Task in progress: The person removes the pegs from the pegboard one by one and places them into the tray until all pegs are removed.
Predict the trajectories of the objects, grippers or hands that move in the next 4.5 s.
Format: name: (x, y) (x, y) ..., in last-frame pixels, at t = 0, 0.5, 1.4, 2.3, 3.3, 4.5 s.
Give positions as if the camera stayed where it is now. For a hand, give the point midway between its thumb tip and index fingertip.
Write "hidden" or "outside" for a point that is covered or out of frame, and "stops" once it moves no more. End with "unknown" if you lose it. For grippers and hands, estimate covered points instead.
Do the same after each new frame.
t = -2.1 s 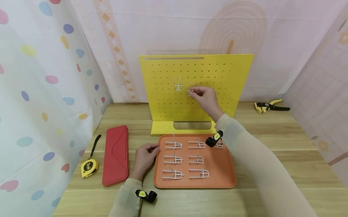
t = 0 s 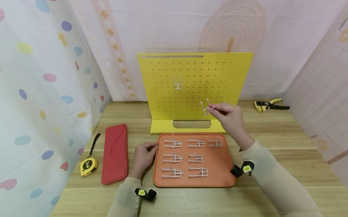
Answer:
white double-prong peg hook: (206, 108) (216, 121) (220, 148) (219, 156) stops
right hand: (201, 109) (212, 120) (213, 145) (208, 151) (207, 152) (207, 143)

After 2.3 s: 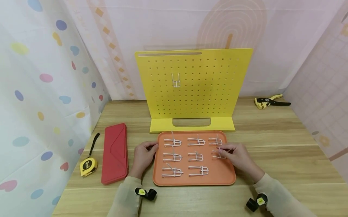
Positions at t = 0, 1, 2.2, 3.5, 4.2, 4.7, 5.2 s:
right hand: (208, 149) (207, 150) (206, 141) (168, 89) stops

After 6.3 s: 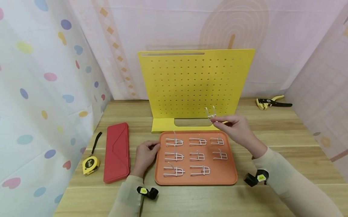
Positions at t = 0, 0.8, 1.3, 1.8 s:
white double-prong peg hook: (212, 115) (215, 140) (221, 159) (224, 166)
right hand: (204, 122) (211, 139) (214, 154) (215, 161)

